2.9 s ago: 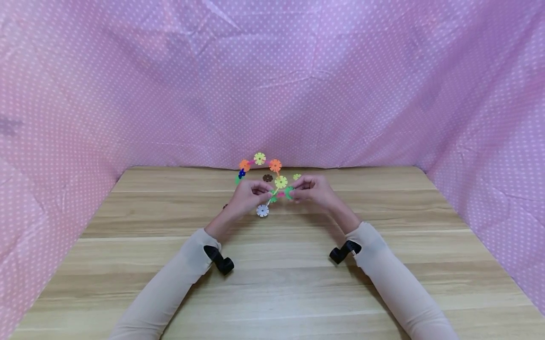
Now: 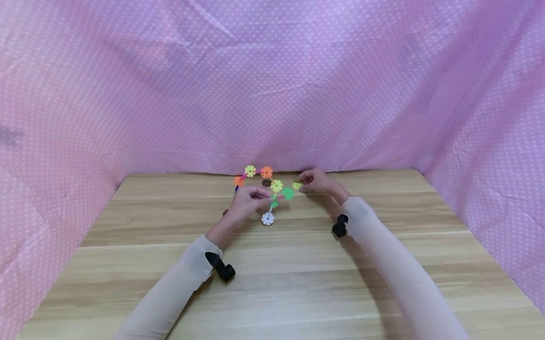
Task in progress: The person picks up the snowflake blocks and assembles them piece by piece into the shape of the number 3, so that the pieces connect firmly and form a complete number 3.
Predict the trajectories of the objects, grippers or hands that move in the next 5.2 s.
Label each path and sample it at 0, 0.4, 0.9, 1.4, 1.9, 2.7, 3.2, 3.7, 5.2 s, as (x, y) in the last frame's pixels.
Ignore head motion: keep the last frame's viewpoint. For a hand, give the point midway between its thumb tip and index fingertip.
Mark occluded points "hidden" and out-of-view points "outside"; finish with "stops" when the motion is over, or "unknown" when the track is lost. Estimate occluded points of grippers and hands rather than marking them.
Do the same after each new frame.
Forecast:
multicolored snowflake block chain: (277, 185) (276, 186) (275, 184) (274, 184) (272, 183) (271, 181) (272, 180) (274, 179) (262, 209)
green snowflake block: (288, 194) (288, 193) (287, 191) (286, 191) (284, 189) (284, 187) (284, 186) (286, 185) (276, 205)
yellow snowflake block: (296, 186) (298, 191) (299, 191) (298, 192) (297, 188) (294, 186) (294, 187) (294, 187) (285, 199)
right hand: (297, 187) (299, 192) (299, 192) (298, 191) (297, 188) (293, 187) (293, 189) (293, 188) (282, 201)

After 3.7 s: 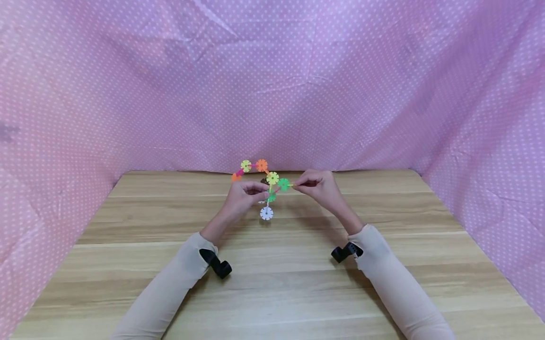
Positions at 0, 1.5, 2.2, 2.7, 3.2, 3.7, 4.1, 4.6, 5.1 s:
multicolored snowflake block chain: (272, 178) (261, 208) (245, 209) (216, 198) (187, 185) (186, 181) (196, 184) (219, 190) (237, 201)
green snowflake block: (284, 184) (275, 204) (260, 200) (229, 190) (199, 174) (198, 169) (206, 171) (229, 178) (251, 194)
yellow snowflake block: (293, 186) (284, 198) (266, 192) (234, 181) (202, 165) (200, 160) (208, 162) (232, 171) (256, 186)
brown snowflake block: (224, 212) (224, 212) (224, 212) (224, 212) (224, 212) (226, 215) (238, 224) (269, 209) (277, 182)
left hand: (267, 193) (259, 194) (255, 198) (224, 185) (192, 171) (190, 167) (198, 170) (224, 177) (247, 190)
right hand: (292, 187) (281, 200) (265, 194) (249, 203) (232, 211) (223, 218) (237, 224) (270, 209) (276, 181)

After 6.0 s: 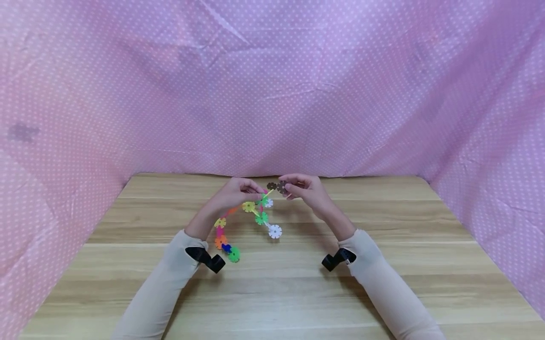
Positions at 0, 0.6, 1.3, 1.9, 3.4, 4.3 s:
multicolored snowflake block chain: (249, 206) (251, 208) (251, 208) (253, 210) (256, 211) (255, 220)
green snowflake block: (264, 200) (267, 203) (268, 203) (268, 205) (268, 205) (268, 211)
yellow snowflake block: (270, 193) (272, 195) (273, 197) (273, 199) stops

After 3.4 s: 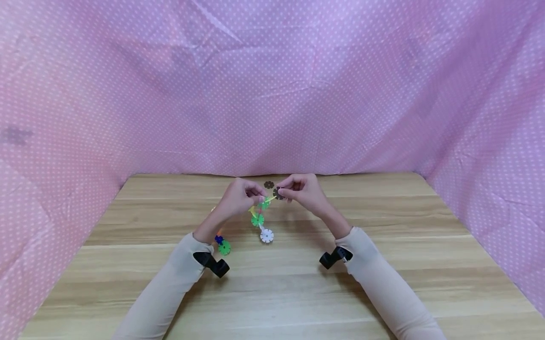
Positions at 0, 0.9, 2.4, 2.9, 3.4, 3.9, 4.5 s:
multicolored snowflake block chain: (252, 211) (252, 220) (236, 220) (237, 220) (245, 220) stops
green snowflake block: (265, 204) (264, 210) (246, 207) (247, 208) (253, 208) stops
yellow snowflake block: (272, 198) (271, 202) (249, 199) (250, 199) (256, 199) stops
brown snowflake block: (278, 193) (276, 195) (252, 191) (253, 192) (258, 191) stops
white snowflake block: (265, 201) (265, 201) (265, 201) (269, 204) (274, 200) (272, 187) (268, 189)
left hand: (263, 199) (267, 199) (245, 190) (247, 191) (250, 192) (253, 190) (255, 192)
right hand: (276, 190) (275, 191) (266, 203) (266, 206) (271, 199) (270, 188) (267, 189)

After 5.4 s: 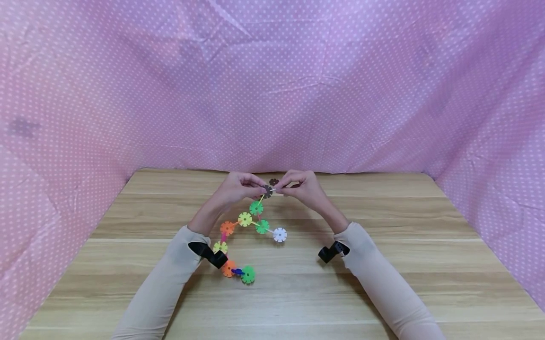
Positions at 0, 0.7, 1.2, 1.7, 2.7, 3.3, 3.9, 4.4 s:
brown snowflake block: (267, 191) (268, 190) (265, 192) (257, 190) stops
brown snowflake block: (273, 181) (273, 181) (273, 181) (273, 181) (273, 183) (277, 191) (284, 191) (282, 186)
left hand: (263, 190) (264, 189) (261, 191) (253, 189) (251, 189) (252, 189) stops

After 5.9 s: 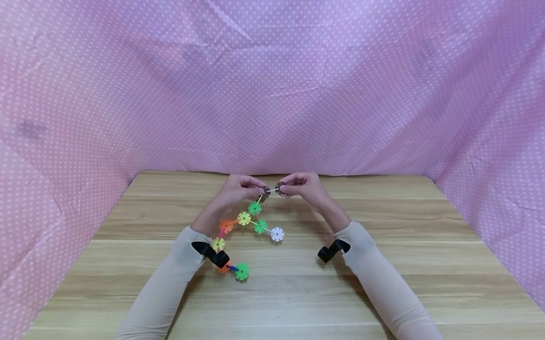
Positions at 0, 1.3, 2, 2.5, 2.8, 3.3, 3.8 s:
multicolored snowflake block chain: (244, 218) (253, 238) (247, 239) (241, 237) stops
green snowflake block: (255, 209) (259, 224) (252, 224) (245, 222) stops
yellow snowflake block: (260, 199) (259, 214) (252, 214) (246, 212) stops
brown snowflake block: (265, 193) (259, 203) (251, 204) (245, 202) stops
white snowflake block: (273, 190) (267, 197) (258, 199) (251, 196) stops
brown snowflake block: (280, 189) (273, 192) (265, 192) stops
pink snowflake block: (267, 192) (267, 192) (267, 192) (267, 192) (267, 191) (273, 199) (277, 200)
right hand: (279, 186) (273, 189) (275, 186) (270, 196) (264, 193) (272, 201) (274, 201)

